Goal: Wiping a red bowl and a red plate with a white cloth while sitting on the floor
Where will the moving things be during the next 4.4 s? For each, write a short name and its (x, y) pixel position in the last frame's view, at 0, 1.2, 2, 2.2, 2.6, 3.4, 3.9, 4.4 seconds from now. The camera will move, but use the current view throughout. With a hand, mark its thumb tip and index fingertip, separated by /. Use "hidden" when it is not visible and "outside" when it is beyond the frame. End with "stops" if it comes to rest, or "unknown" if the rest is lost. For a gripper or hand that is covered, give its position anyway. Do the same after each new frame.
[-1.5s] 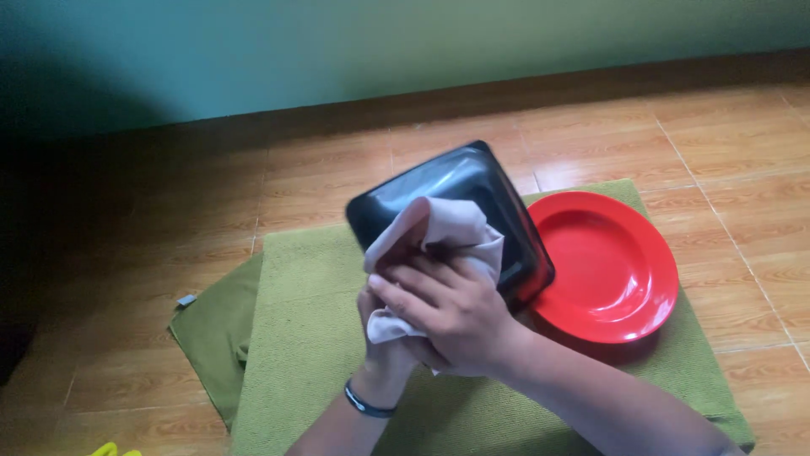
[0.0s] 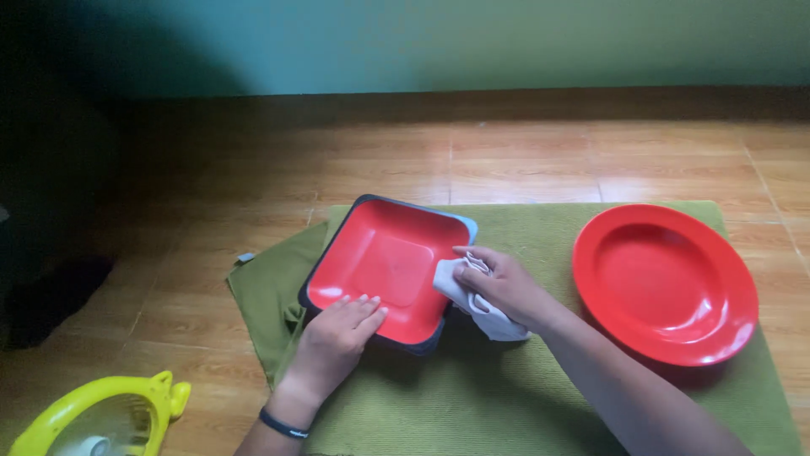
round red plate: (664, 284) (651, 278) (613, 232) (573, 210) (521, 237) (532, 215) (547, 228) (547, 235)
white cloth: (476, 294) (674, 276) (585, 206) (513, 218) (527, 205) (494, 255) (502, 249) (508, 246)
left hand: (363, 322)/(383, 313) (592, 243)/(578, 219) (550, 171)/(564, 185) (489, 169)/(516, 176) (446, 195)/(487, 192) (438, 185)/(490, 183) (455, 189)/(503, 188) (459, 188)/(505, 188)
right hand: (456, 269)/(451, 251) (626, 290)/(658, 254) (548, 226)/(576, 184) (485, 250)/(500, 202) (495, 227)/(515, 189) (472, 289)/(475, 248) (479, 290)/(480, 236) (481, 279)/(489, 242)

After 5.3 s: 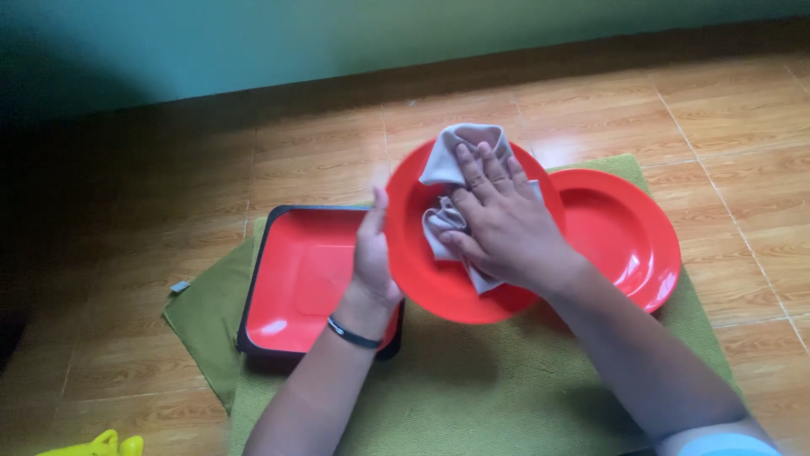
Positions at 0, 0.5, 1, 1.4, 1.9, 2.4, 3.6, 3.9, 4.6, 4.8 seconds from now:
round red plate: (475, 231) (483, 239) (473, 224) (450, 211) (450, 213) (436, 207) (446, 214) (461, 220) (426, 205) (456, 228)
white cloth: (472, 203) (466, 207) (469, 202) (446, 219) (460, 201) (453, 216) (470, 206) (427, 246) (437, 236) (470, 192)
left hand: (389, 184)/(441, 174) (398, 190)/(449, 182) (391, 179)/(442, 170) (361, 174)/(416, 160) (364, 170)/(418, 159) (348, 169)/(396, 153) (358, 171)/(404, 158) (375, 183)/(421, 170) (335, 170)/(381, 157) (374, 177)/(424, 171)
right hand: (444, 239)/(454, 192) (435, 246)/(452, 198) (439, 245)/(454, 196) (424, 268)/(428, 213) (428, 242)/(443, 193) (429, 260)/(433, 211) (448, 241)/(458, 190) (407, 296)/(407, 239) (418, 274)/(423, 224) (432, 223)/(449, 171)

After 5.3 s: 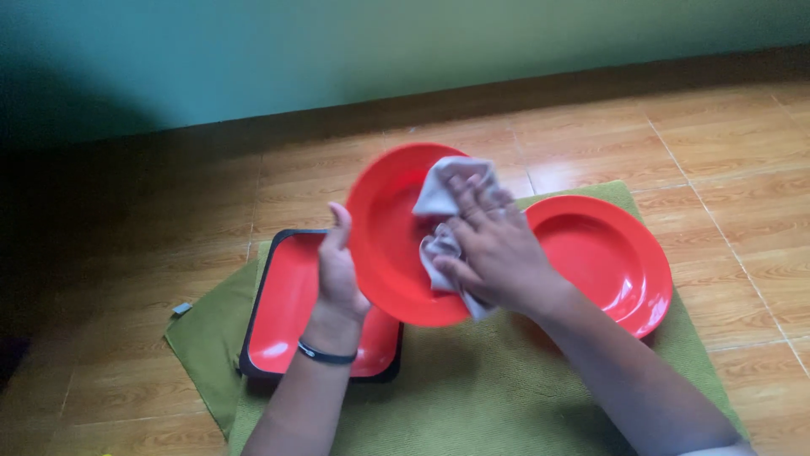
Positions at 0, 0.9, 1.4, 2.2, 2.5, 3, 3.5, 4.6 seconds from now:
round red plate: (432, 234) (443, 235) (469, 251) (431, 226) (471, 266) (439, 238) (445, 239) (489, 270)
white cloth: (458, 231) (419, 277) (429, 261) (427, 271) (469, 222) (459, 233) (430, 275) (440, 265)
left hand: (341, 199)/(390, 187) (352, 198)/(410, 198) (390, 218)/(421, 216) (336, 212)/(377, 196) (389, 225)/(429, 213) (352, 201)/(402, 198) (351, 208)/(403, 198) (388, 219)/(443, 212)
right hand: (431, 263)/(446, 220) (405, 333)/(397, 274) (403, 322)/(408, 257) (408, 324)/(407, 265) (429, 261)/(446, 212) (430, 268)/(443, 223) (414, 319)/(409, 271) (408, 317)/(414, 253)

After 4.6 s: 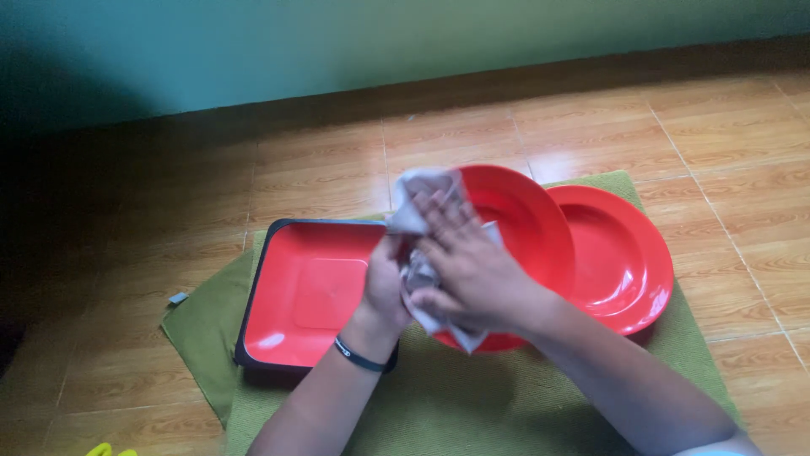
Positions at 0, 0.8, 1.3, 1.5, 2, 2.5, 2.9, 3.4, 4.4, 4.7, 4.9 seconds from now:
round red plate: (489, 258) (439, 230) (478, 244) (432, 224) (452, 233) (474, 246) (459, 245) (442, 230) (447, 227) (464, 246) (484, 252)
white cloth: (439, 253) (436, 260) (428, 259) (441, 253) (424, 276) (431, 255) (469, 212) (461, 223) (423, 271) (468, 210) (441, 244)
left hand: (386, 206)/(443, 199) (351, 195)/(401, 181) (389, 202)/(425, 202) (341, 188)/(388, 176) (365, 205)/(415, 196) (396, 206)/(430, 209) (377, 202)/(423, 192) (353, 195)/(403, 182) (363, 199)/(414, 190) (381, 202)/(422, 198) (394, 218)/(427, 215)
right hand: (406, 305)/(413, 240) (421, 307)/(414, 259) (402, 315)/(397, 245) (422, 299)/(421, 244) (406, 330)/(397, 268) (399, 315)/(406, 245) (431, 256)/(444, 195) (433, 261)/(446, 206) (405, 325)/(394, 260) (426, 252)/(443, 191) (402, 294)/(410, 225)

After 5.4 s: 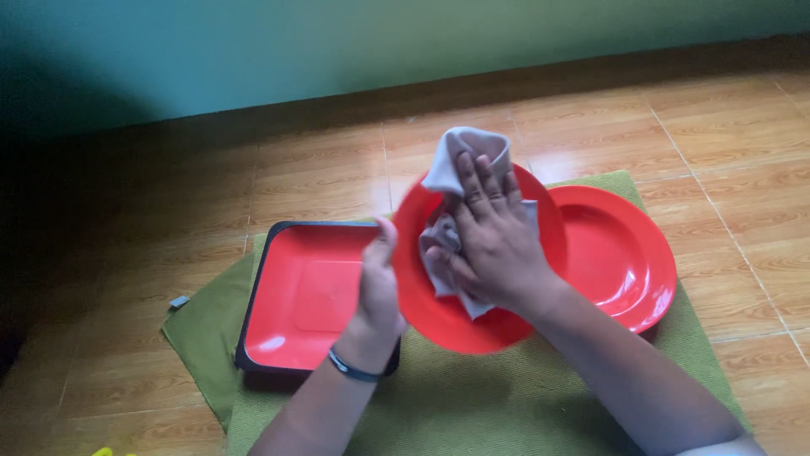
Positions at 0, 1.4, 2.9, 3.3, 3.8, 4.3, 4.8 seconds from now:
round red plate: (478, 256) (453, 231) (487, 267) (491, 272) (417, 220) (452, 198) (473, 244)
white cloth: (471, 213) (433, 260) (446, 240) (439, 246) (424, 265) (563, 191) (492, 180)
left hand: (386, 197)/(438, 198) (371, 227)/(405, 210) (401, 220)/(437, 221) (414, 225)/(438, 229) (321, 212)/(362, 193) (352, 189)/(364, 168) (388, 251)/(401, 281)
right hand: (422, 253)/(444, 195) (402, 291)/(406, 242) (432, 271)/(419, 224) (423, 288)/(408, 233) (407, 347)/(396, 263) (533, 176)/(536, 179) (453, 228)/(476, 184)

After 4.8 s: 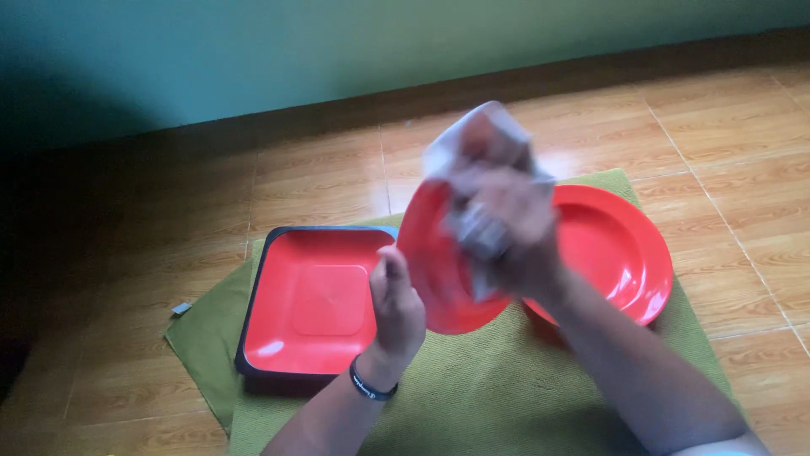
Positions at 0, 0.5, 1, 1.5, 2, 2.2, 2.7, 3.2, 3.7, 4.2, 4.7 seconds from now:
round red plate: (471, 247) (418, 208) (443, 216) (477, 241) (392, 195) (432, 205) (406, 199) (476, 254) (467, 243) (413, 204) (459, 220)
white cloth: (487, 184) (475, 197) (496, 173) (449, 218) (456, 202) (428, 230) (482, 193) (492, 191) (497, 182) (470, 201) (440, 243)
left hand: (386, 256)/(400, 286) (311, 224)/(347, 202) (339, 209)/(378, 200) (387, 247)/(419, 255) (295, 219)/(323, 196) (318, 225)/(355, 220) (294, 234)/(328, 192) (383, 244)/(394, 286) (385, 270)/(373, 247) (309, 215)/(344, 198) (366, 250)/(411, 274)
right hand: (449, 232)/(471, 188) (443, 265)/(443, 228) (472, 206)/(468, 173) (418, 267)/(414, 250) (431, 244)/(431, 210) (392, 302)/(381, 253) (436, 206)/(446, 182) (452, 223)/(463, 179) (465, 210)/(479, 174) (461, 239)/(449, 196) (413, 310)/(384, 279)

